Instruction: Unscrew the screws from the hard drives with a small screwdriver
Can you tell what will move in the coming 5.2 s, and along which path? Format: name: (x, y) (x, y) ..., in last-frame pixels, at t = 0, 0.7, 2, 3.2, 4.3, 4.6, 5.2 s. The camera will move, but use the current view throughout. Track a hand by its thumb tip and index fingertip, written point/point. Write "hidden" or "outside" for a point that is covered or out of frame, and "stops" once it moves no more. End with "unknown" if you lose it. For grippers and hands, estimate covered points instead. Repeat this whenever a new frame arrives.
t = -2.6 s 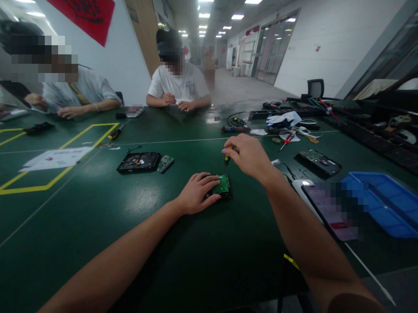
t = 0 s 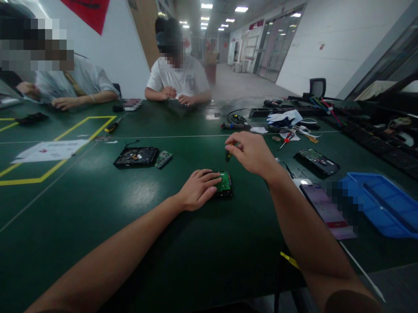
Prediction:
left hand: (216, 189)/(224, 179) (214, 185)/(223, 179) (218, 190)/(224, 179) (219, 195)/(224, 179) (214, 168)/(218, 144) (212, 168)/(213, 142) (214, 172)/(212, 150)
right hand: (229, 146)/(227, 147) (228, 144)/(226, 148) (232, 144)/(230, 143) (228, 149)/(226, 152) (206, 166)/(219, 153) (208, 165)/(221, 153) (217, 159)/(222, 153)

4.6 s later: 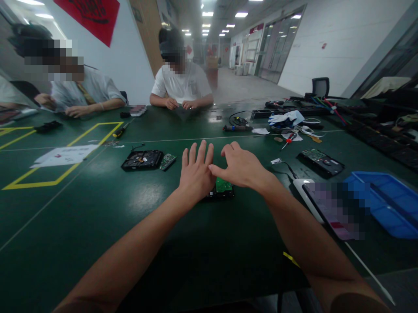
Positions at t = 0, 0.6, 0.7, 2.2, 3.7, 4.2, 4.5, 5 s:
left hand: (214, 170)/(214, 144) (216, 173)/(214, 152) (214, 175)/(213, 156) (217, 199)/(221, 183) stops
right hand: (210, 166)/(222, 155) (218, 161)/(223, 154) (222, 157)/(223, 154) (235, 149)/(229, 148) (229, 150)/(230, 149) (232, 150)/(225, 148) stops

